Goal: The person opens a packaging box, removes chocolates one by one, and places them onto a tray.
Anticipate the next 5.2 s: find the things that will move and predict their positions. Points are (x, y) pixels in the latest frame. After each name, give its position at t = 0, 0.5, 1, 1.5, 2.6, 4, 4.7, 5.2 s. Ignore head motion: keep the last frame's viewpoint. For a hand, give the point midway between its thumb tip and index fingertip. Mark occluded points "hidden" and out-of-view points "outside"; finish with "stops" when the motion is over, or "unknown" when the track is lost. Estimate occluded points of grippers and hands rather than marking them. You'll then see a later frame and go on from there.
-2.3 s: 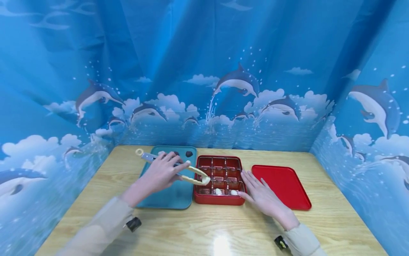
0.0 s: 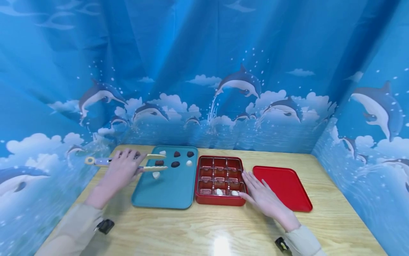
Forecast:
cream-tipped metal tongs: (126, 162) (152, 163) (180, 162) (202, 163) (216, 168) (181, 166) (146, 164) (138, 166)
white oval chocolate: (219, 191) (219, 191) (219, 191) (219, 191) (220, 191) (214, 178) (183, 170) (171, 175)
left hand: (146, 162) (168, 163) (194, 167) (212, 172) (219, 179) (195, 170) (162, 165) (154, 170)

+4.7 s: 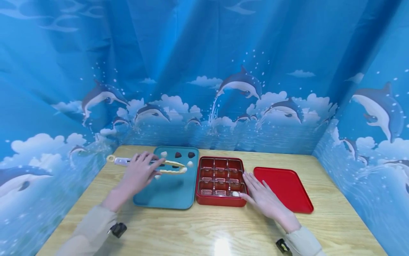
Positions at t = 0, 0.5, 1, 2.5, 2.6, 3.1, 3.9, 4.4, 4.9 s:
cream-tipped metal tongs: (147, 164) (139, 166) (145, 166) (191, 160) (195, 161) (213, 165) (233, 167) (234, 169) (222, 167)
white oval chocolate: (184, 170) (172, 175) (173, 177) hidden hidden (172, 177) stops
left hand: (163, 166) (156, 170) (160, 171) (206, 164) (210, 165) (226, 173) (239, 176) (240, 178) (230, 174)

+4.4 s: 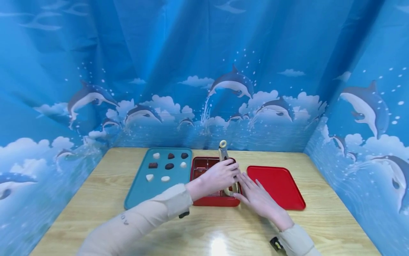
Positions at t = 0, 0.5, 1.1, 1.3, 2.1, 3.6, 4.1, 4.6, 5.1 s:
cream-tipped metal tongs: (228, 169) (215, 167) (196, 167) (191, 166) (148, 162) (154, 165) (158, 167) (156, 167) (152, 169)
white round chocolate: (232, 193) (232, 189) (226, 184) (223, 180) (187, 168) (180, 177) (182, 180) (180, 178) (180, 178)
left hand: (233, 178) (224, 174) (210, 174) (203, 171) (163, 165) (164, 167) (170, 174) (167, 170) (166, 172)

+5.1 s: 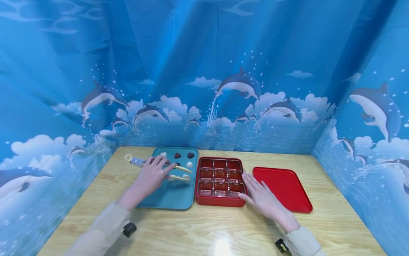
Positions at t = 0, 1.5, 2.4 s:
cream-tipped metal tongs: (159, 167) (116, 178) hidden
left hand: (173, 171) (125, 169) unknown

